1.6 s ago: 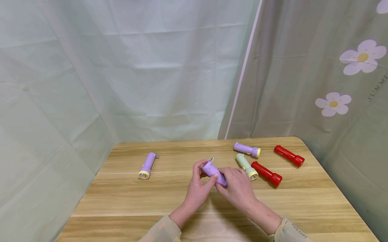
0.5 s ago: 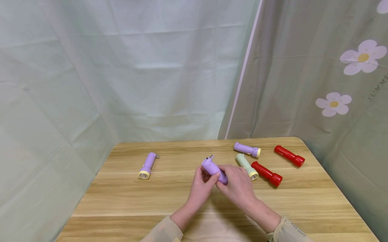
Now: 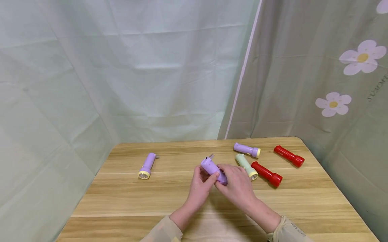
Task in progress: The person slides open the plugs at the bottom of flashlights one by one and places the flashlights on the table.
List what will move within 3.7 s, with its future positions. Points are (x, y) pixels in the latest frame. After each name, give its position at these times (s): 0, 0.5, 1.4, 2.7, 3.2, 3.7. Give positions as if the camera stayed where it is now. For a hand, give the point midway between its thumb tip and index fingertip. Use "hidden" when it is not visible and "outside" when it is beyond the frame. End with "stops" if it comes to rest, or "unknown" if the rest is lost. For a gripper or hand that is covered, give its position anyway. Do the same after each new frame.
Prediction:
purple flashlight with yellow rim: (214, 171) (211, 171) (201, 174) (167, 167) stops
left hand: (207, 170) (205, 170) (193, 171) (161, 163) stops
right hand: (209, 174) (208, 175) (222, 181) (253, 174) stops

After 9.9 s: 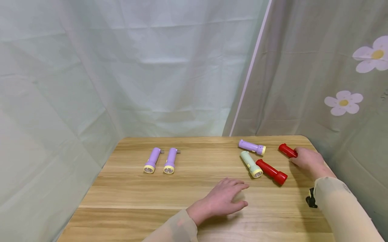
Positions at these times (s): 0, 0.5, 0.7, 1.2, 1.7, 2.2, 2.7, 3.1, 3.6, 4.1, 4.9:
red flashlight: (293, 153) (292, 153) (292, 153) (290, 147) (281, 148) (270, 151) (258, 156) (250, 161) (239, 166) (233, 166) (226, 165)
right hand: (287, 160) (287, 160) (287, 159) (283, 151) (274, 150) (263, 153) (251, 158) (242, 163) (231, 167) (225, 168) (219, 167)

